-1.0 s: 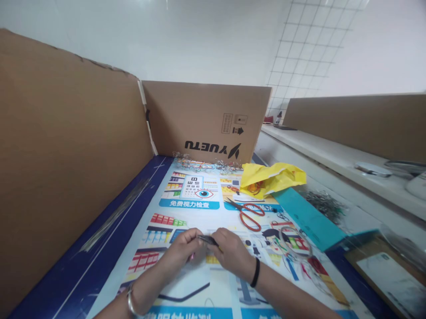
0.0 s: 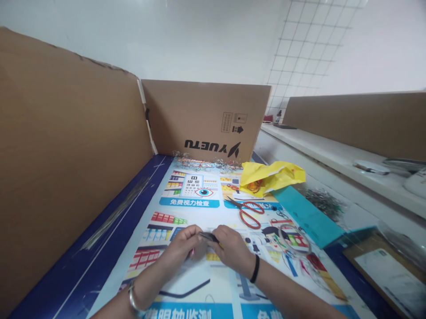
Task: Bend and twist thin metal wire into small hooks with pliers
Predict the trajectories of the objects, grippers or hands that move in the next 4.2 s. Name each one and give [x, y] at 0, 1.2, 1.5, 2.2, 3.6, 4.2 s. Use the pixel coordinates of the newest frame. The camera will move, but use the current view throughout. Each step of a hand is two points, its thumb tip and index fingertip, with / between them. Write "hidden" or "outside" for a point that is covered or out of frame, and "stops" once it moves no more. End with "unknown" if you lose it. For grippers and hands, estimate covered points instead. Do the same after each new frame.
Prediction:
yellow-handled pliers: [212, 237] [217, 232] [215, 232] [214, 235] [217, 231] [214, 228]
thin wire loop: [200, 236] [206, 240] [199, 229] [205, 238] [205, 239] [207, 242]
left hand: [202, 237]/[201, 243] [204, 233]/[202, 240] [199, 229]/[199, 236] [200, 237]/[202, 241] [201, 231]/[202, 238] [205, 240]/[209, 239]

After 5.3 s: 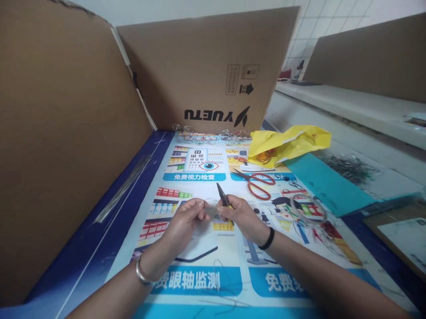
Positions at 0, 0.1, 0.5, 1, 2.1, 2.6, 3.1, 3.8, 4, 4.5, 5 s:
left hand: [203, 201]/[207, 207] [203, 201]/[207, 206] [211, 209]/[217, 210] [206, 204]/[207, 210] [208, 206]/[209, 213] [206, 205]/[208, 212] [207, 208]/[210, 209] [207, 210]/[211, 211] [207, 211]/[211, 211] [208, 211]/[211, 214] [206, 204]/[207, 208]
right hand: [218, 208]/[220, 209] [219, 208]/[221, 208] [221, 202]/[223, 204] [219, 204]/[222, 205] [216, 208]/[217, 210] [216, 209]/[215, 207] [216, 211]/[212, 206] [217, 212]/[213, 210] [216, 212]/[213, 211] [215, 213]/[214, 212] [216, 208]/[217, 209]

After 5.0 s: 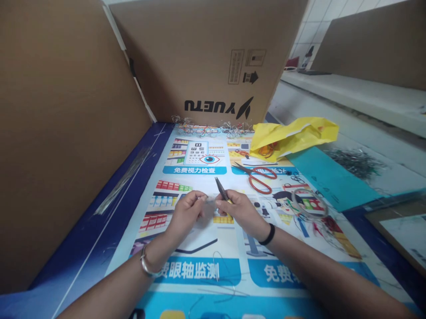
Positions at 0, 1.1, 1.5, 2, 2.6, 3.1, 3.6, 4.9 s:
yellow-handled pliers: [224, 194] [230, 190] [230, 191] [227, 192] [228, 190] [226, 190] [231, 187] [221, 188]
thin wire loop: [211, 200] [215, 199] [215, 198] [212, 198] [214, 198] [212, 195] [210, 194] [213, 190]
left hand: [206, 198]/[207, 201] [208, 199]/[212, 205] [210, 202]/[211, 203] [208, 199]/[208, 198] [209, 202]/[208, 194] [206, 194]/[207, 192] [201, 200]/[209, 192] [218, 224]/[215, 198]
right hand: [216, 202]/[218, 202] [223, 197]/[225, 199] [222, 198]/[224, 199] [220, 200]/[222, 201] [221, 198]/[223, 199] [219, 196]/[220, 196] [227, 190]/[226, 185] [223, 192]/[220, 184]

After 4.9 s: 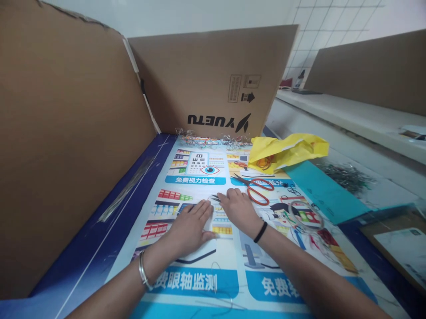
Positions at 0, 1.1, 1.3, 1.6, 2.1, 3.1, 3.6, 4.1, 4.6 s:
yellow-handled pliers: [220, 198] [219, 213] [217, 212] [215, 213] [215, 214] [213, 216] stops
left hand: [217, 234]/[214, 208] [208, 179]/[206, 174] [211, 177]/[209, 176] [213, 180]/[211, 178] [212, 182]/[211, 177] [210, 174]/[209, 174] [215, 175]/[213, 170] [209, 178]/[210, 175] [210, 175]/[209, 173]
right hand: [223, 202]/[219, 194] [215, 216]/[214, 209] [215, 218]/[214, 210] [215, 217]/[213, 210] [216, 217]/[212, 209] [214, 220]/[213, 214] stops

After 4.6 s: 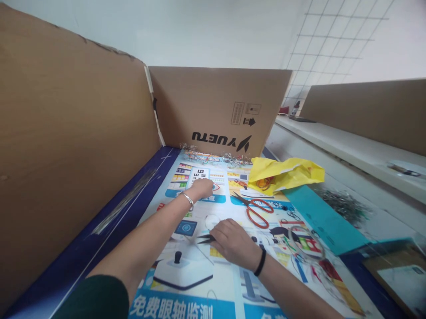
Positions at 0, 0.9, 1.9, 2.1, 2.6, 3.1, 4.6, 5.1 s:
yellow-handled pliers: [211, 237] [213, 231] [226, 240] [238, 243] stops
thin wire strands: hidden hidden hidden [217, 305] outside outside outside outside
left hand: [210, 192]/[210, 190] [208, 192]/[208, 193] [186, 289]/[191, 292] [188, 295]/[193, 296] [183, 281]/[189, 267] [181, 281]/[180, 275] [183, 282]/[179, 277] [178, 277]/[174, 275]
right hand: [211, 244]/[211, 237] [214, 236]/[211, 231] [225, 252]/[226, 247] [222, 301]/[226, 296] outside outside outside outside

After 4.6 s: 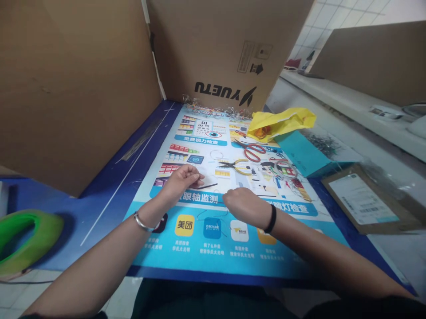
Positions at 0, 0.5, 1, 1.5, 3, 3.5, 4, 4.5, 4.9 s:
red-handled scissors: [249, 150] [249, 150] [249, 150] [249, 150] [249, 150] [249, 150] [246, 148] [245, 148] [271, 168]
thin wire strands: [224, 203] [229, 203] [236, 205] [199, 179] [199, 177] [196, 172] [198, 169] [203, 167] [249, 158]
left hand: [201, 175]/[197, 175] [198, 172]/[194, 173] [186, 164]/[183, 164] [190, 167]/[188, 166] [199, 178]/[198, 180] [198, 177]/[195, 179] [198, 176]/[196, 179] [202, 174]/[199, 177] [249, 168]/[243, 166]
right hand: [232, 203]/[231, 207] [239, 207]/[237, 208] [253, 210]/[251, 213] [203, 181]/[202, 182] [202, 182]/[202, 187] [246, 162]/[244, 162] [252, 155]/[249, 147] [243, 152]/[240, 144] [266, 169]/[261, 165]

